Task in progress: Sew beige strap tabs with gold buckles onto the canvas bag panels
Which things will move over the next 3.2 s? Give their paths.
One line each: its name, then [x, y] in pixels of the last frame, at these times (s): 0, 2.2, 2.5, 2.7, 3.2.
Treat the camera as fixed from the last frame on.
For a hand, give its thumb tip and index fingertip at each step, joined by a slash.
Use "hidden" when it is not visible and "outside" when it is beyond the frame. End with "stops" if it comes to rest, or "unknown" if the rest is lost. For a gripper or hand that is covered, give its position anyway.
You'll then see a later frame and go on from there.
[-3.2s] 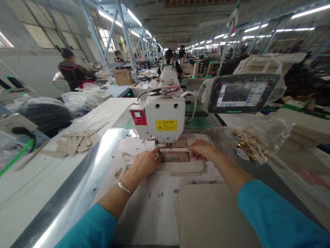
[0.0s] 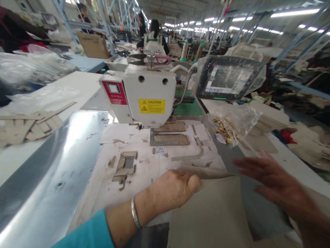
beige canvas bag panel: [209, 210] [179, 141] [179, 140] [179, 140] [175, 139]
left hand: [191, 185]/[193, 189] [182, 178]/[170, 158] [181, 176]/[169, 157] [179, 175]/[169, 157] [177, 172]/[172, 160]

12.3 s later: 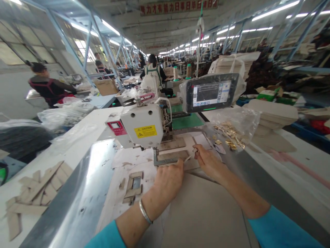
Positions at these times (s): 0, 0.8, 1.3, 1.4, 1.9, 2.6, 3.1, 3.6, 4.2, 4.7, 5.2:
beige strap tab: [186, 161] [178, 149] [176, 150] [176, 148] [175, 147] [176, 150] [176, 150] [178, 149] [179, 149] [178, 149] [174, 151]
gold buckle: [195, 150] [186, 146] [185, 147] [186, 145] [187, 145] [186, 147] [185, 148] [187, 147] stops
left hand: [178, 167]/[180, 166] [181, 160]/[173, 146] [182, 164]/[171, 150] [182, 165]/[175, 151] [182, 165]/[171, 151] [179, 163]/[171, 150] [182, 160]/[180, 148] [182, 160]/[179, 148] [182, 160]/[180, 148] [182, 161]/[180, 148] [186, 162]/[181, 151]
right hand: [197, 154]/[191, 149] [176, 146]/[184, 147] [178, 146]/[184, 146] [179, 144]/[185, 145] [179, 143]/[185, 144] [178, 147]/[184, 146] [182, 150]/[189, 149] [183, 147]/[186, 146] [184, 147]/[187, 144] [185, 148]/[189, 147] [186, 147]/[189, 149]

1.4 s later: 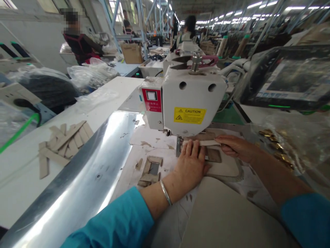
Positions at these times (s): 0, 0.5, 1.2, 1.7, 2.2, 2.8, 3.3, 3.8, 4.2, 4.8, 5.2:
beige canvas bag panel: [216, 156] [216, 156] [216, 156] [216, 156] [216, 156] [216, 156] [216, 156] [216, 156] [216, 156] [212, 155] [194, 154]
beige strap tab: [206, 143] [205, 142] [205, 145] [205, 146] [208, 146] [208, 146] [207, 145] [201, 145] [201, 145] [200, 145] [185, 144]
gold buckle: [221, 144] [222, 144] [220, 146] [218, 147] [222, 147] [223, 147] [222, 147] [221, 148] [221, 149] [218, 149] [204, 147]
left hand: [210, 165]/[203, 147] [209, 166]/[198, 145] [206, 162]/[198, 143] [212, 161]/[210, 145] [211, 160]/[210, 145] [211, 160]/[210, 144] [211, 161]/[210, 144] [216, 164]/[212, 149] [199, 160]/[193, 148] [191, 160]/[187, 151] [175, 154]/[171, 151]
right hand: [212, 140]/[218, 143] [212, 139]/[219, 142] [209, 143]/[216, 143] [211, 148]/[222, 150] [215, 144]/[221, 145] [216, 145]/[223, 143] [214, 146]/[222, 147] [217, 146]/[220, 149] [218, 146]/[220, 148] [216, 145]/[220, 149] [202, 144]/[206, 147]

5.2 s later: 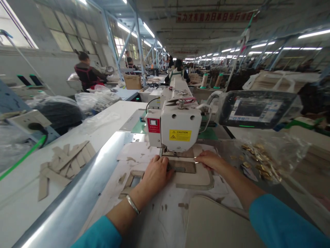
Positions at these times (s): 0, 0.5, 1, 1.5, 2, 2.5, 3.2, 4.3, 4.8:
beige canvas bag panel: [188, 167] [173, 165] [187, 165] [202, 165] [203, 165] [219, 154] [269, 193] [305, 202] outside
beige strap tab: [180, 159] [167, 156] [180, 156] [194, 157] [194, 159] [209, 165] [260, 185] hidden hidden
gold buckle: [197, 161] [182, 158] [196, 158] [211, 160] [211, 161] [229, 157] [284, 147] hidden hidden
left hand: [172, 169]/[168, 166] [159, 166]/[155, 164] [169, 170]/[169, 164] [179, 179]/[180, 172] [206, 213]/[207, 203] [223, 221]/[222, 204] [252, 213]/[244, 226] [271, 239]/[280, 230] outside
right hand: [196, 159]/[198, 162] [181, 158]/[183, 159] [194, 157]/[195, 158] [208, 158]/[210, 159] [208, 159]/[210, 159] [230, 146]/[228, 148] [277, 155]/[271, 147] unknown

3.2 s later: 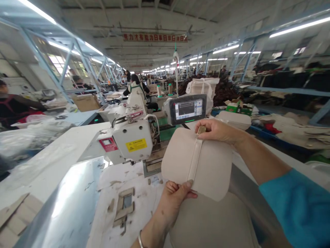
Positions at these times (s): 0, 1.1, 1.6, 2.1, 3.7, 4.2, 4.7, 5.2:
beige canvas bag panel: [197, 163] [209, 159] [236, 174] hidden hidden hidden hidden hidden
beige canvas bag panel: [212, 222] [212, 222] [212, 222] [212, 222] hidden [207, 187] [172, 162] [170, 162]
left hand: [193, 181]/[194, 193] [202, 191]/[208, 183] [217, 205]/[222, 195] [220, 222]/[209, 193] unknown

